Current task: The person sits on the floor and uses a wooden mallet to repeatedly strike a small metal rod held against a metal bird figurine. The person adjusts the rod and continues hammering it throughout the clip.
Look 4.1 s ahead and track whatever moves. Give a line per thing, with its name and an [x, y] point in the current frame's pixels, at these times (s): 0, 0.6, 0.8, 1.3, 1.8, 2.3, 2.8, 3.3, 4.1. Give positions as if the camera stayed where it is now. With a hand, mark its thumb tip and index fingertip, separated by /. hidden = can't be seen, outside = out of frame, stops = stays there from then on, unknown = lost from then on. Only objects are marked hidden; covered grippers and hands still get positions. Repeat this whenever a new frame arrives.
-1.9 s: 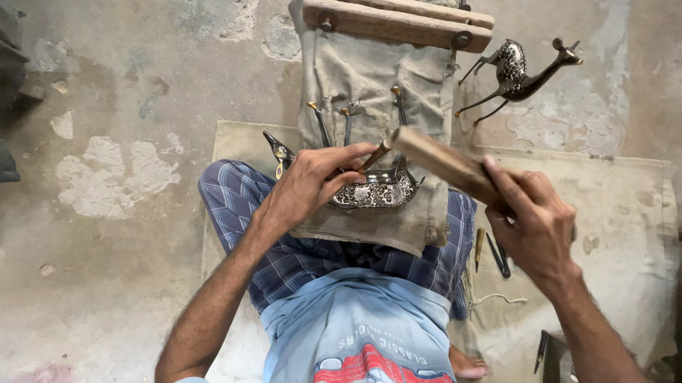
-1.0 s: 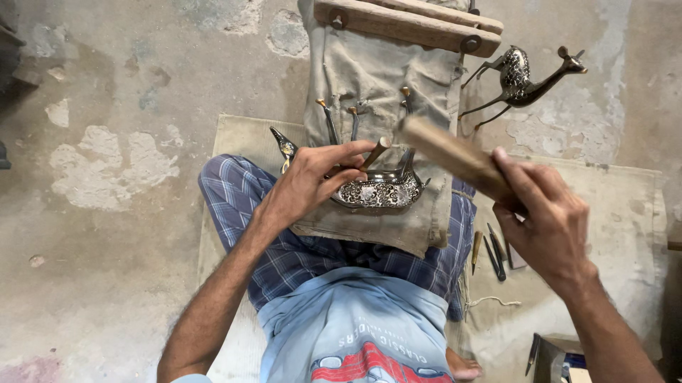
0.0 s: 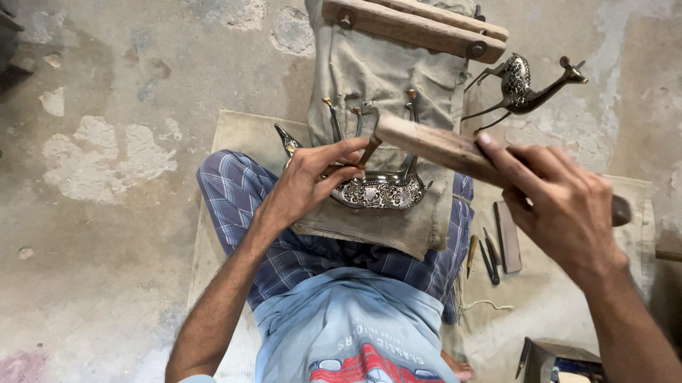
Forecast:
wooden mallet stick: [492, 166] [483, 143] [481, 137] [469, 128] [490, 148] [469, 116] [460, 91] [493, 114] [489, 118]
small metal chisel rod: [367, 155] [359, 150] [357, 150] [351, 149] [330, 146] [338, 145] [338, 145] [342, 145] [350, 145]
left hand: [357, 176]/[367, 138] [358, 171]/[359, 134] [355, 170]/[357, 132] [351, 167]/[353, 129] [341, 163]/[321, 128] [348, 164]/[328, 131] [348, 164]/[330, 134] [350, 164]/[334, 129] [352, 167]/[346, 128]
right hand: [503, 183]/[487, 149] [504, 175]/[495, 123] [505, 172]/[498, 119] [501, 168]/[487, 111] [508, 176]/[500, 122] [479, 140]/[467, 88] [470, 125]/[440, 62] [485, 129]/[449, 93] [504, 147]/[485, 93]

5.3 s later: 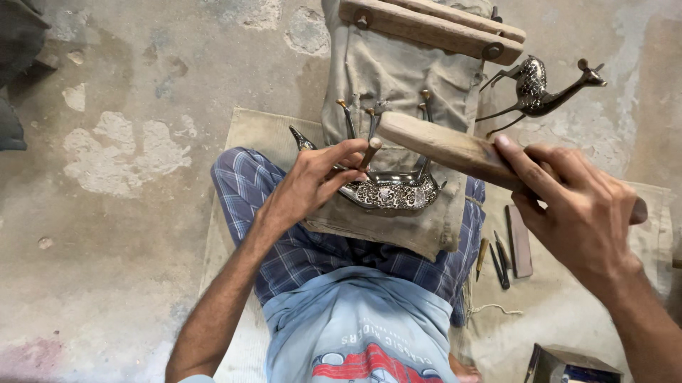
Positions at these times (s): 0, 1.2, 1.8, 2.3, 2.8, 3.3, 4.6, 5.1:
wooden mallet stick: [501, 167] [502, 172] [492, 174] [489, 175] [480, 179] [474, 185] [481, 200] [462, 214]
small metal chisel rod: [367, 159] [370, 159] [374, 159] [374, 163] [379, 166] [379, 170] [377, 176] [378, 176]
left hand: [360, 175]/[370, 140] [360, 179]/[374, 144] [361, 181]/[376, 148] [360, 181]/[378, 150] [363, 187]/[386, 154] [360, 188]/[386, 161] [357, 190]/[384, 166] [358, 192]/[387, 169]
right hand: [510, 188]/[501, 148] [510, 192]/[493, 153] [503, 195]/[500, 157] [502, 200]/[503, 161] [497, 209]/[504, 164] [478, 231]/[495, 176] [470, 230]/[503, 188] [465, 244]/[474, 204]

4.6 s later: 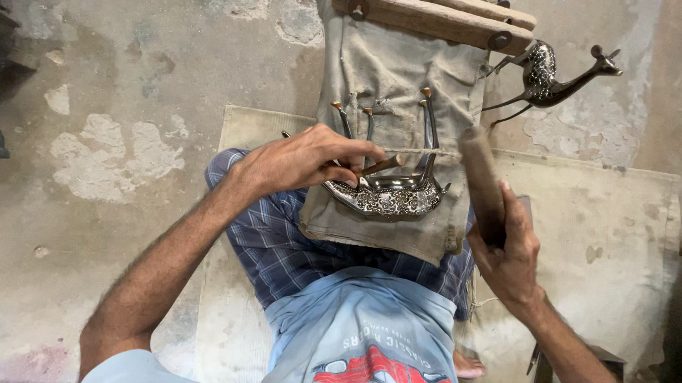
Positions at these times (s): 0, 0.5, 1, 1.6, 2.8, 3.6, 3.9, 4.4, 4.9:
wooden mallet stick: [485, 191] [464, 206] [450, 199] [464, 205] [461, 196] [441, 212] [450, 201] [466, 211] [429, 211]
small metal chisel rod: [376, 168] [377, 168] [377, 169] [374, 172] [368, 162] [368, 165] [365, 164] stops
left hand: [355, 183]/[384, 157] [356, 186]/[386, 161] [353, 185]/[384, 162] [350, 184]/[383, 166] [348, 178]/[374, 150] [343, 179]/[374, 157] [341, 178]/[372, 156] stops
right hand: [473, 222]/[509, 180] [467, 237]/[477, 197] [464, 241]/[473, 195] [461, 239]/[476, 198] [452, 248]/[479, 202] [436, 260]/[452, 217] [438, 254]/[463, 212] [431, 244]/[461, 221] [424, 259]/[439, 218]

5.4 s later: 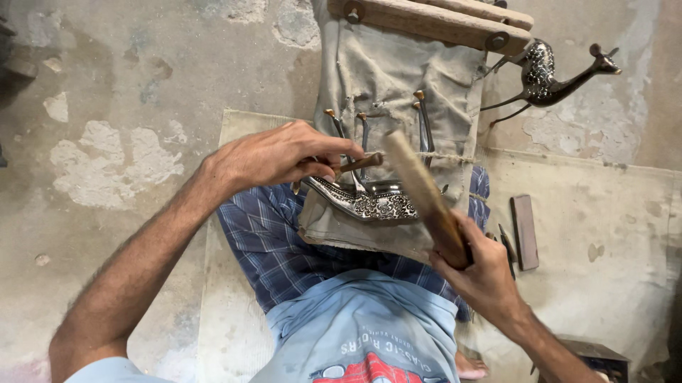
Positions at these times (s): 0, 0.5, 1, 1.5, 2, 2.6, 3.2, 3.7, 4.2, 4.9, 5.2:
wooden mallet stick: [429, 204] [488, 138] [503, 113] [527, 77] [538, 162] [511, 191] [474, 205] [464, 198] [491, 202] [516, 192] [485, 183]
small metal chisel rod: [358, 165] [287, 86] [279, 22] [336, 84] [342, 121] [449, 163] [449, 172] [453, 165] [448, 162] [446, 152] [440, 147]
engraved metal deer figurine: [386, 204] [386, 204] [420, 177] [448, 148] [431, 140] stops
left hand: [334, 176]/[370, 157] [305, 107]/[283, 69] [304, 37]/[268, 0] [363, 106]/[335, 70] [356, 156]/[350, 109] [430, 162]/[464, 150] [424, 163]/[461, 166] [417, 158]/[465, 161] [414, 163]/[455, 152] [411, 170]/[453, 144] [411, 169]/[447, 136]
right hand: [431, 259]/[444, 215] [481, 189]/[503, 147] [472, 155]/[492, 104] [494, 107]/[525, 57] [479, 185]/[497, 169] [475, 220]/[513, 197] [452, 229]/[494, 202] [454, 228]/[491, 204] [468, 227]/[519, 204] [485, 224]/[539, 191] [487, 218]/[518, 182]

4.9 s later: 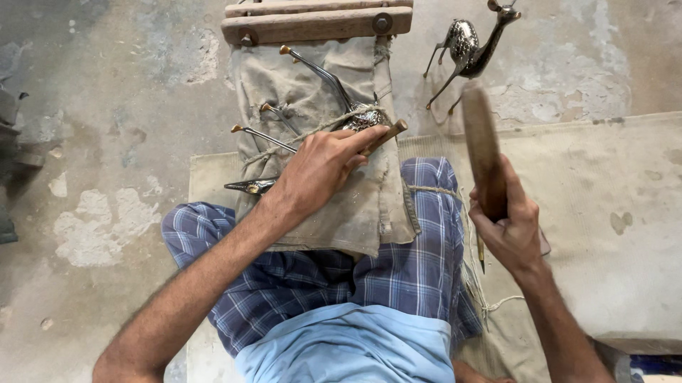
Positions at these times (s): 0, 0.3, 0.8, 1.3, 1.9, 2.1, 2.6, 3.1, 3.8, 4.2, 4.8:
wooden mallet stick: [485, 160] [457, 163] [464, 155] [472, 151] [458, 161] [467, 159] [480, 162] [474, 167] [470, 169] [491, 157] [488, 159]
small metal chisel rod: [383, 139] [376, 137] [376, 141] [374, 143] [372, 144] [374, 145] [375, 152] [377, 151] [374, 151] [372, 152] [370, 157]
left hand: [361, 165]/[384, 131] [360, 164]/[376, 125] [359, 165]/[379, 129] [358, 166]/[376, 127] [356, 169]/[371, 128] [356, 168]/[374, 131] [356, 172]/[379, 140] [356, 173]/[379, 142] [354, 172]/[376, 144] [350, 173]/[377, 144] [350, 175]/[370, 147]
right hand: [474, 203]/[500, 150] [479, 198]/[483, 150] [488, 190]/[494, 140] [485, 195]/[498, 135] [486, 202]/[483, 149] [480, 203]/[488, 144] [486, 198]/[511, 150] [487, 202]/[501, 156] [496, 203]/[491, 154] [489, 199]/[511, 149] [494, 190]/[514, 148]

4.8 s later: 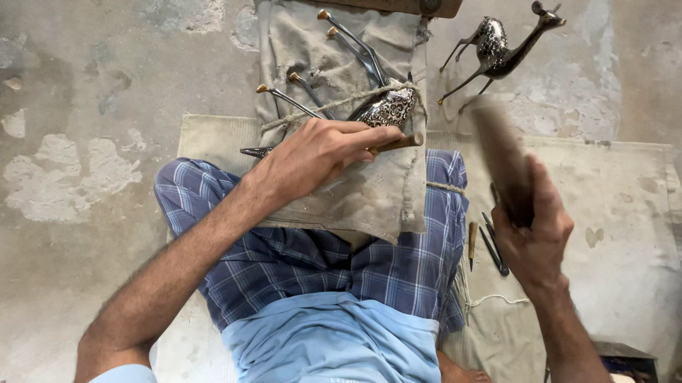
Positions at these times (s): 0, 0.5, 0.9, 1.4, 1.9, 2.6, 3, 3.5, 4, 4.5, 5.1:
wooden mallet stick: [505, 167] [523, 170] [520, 172] [488, 181] [479, 171] [485, 167] [477, 166] [488, 167] [511, 160] [470, 160] [489, 125]
small metal chisel rod: [394, 145] [391, 147] [390, 149] [390, 153] [388, 153] [389, 149] [388, 151] [385, 150] [383, 152] [380, 154] [377, 154]
left hand: [368, 160]/[398, 135] [368, 162]/[395, 136] [370, 162]/[397, 140] [364, 159]/[398, 139] [367, 163]/[396, 140] [366, 170]/[392, 140] [366, 172]/[389, 142] [362, 172]/[386, 140] [355, 169]/[385, 142] [356, 172]/[385, 143] [356, 178]/[378, 143]
right hand: [501, 197]/[537, 161] [507, 204]/[549, 162] [506, 199]/[551, 169] [502, 207]/[515, 169] [506, 203]/[510, 166] [503, 194]/[520, 158] [508, 199]/[509, 162] [509, 197]/[521, 158] [494, 199]/[519, 158] [485, 189]/[488, 144] [471, 167]/[512, 115]

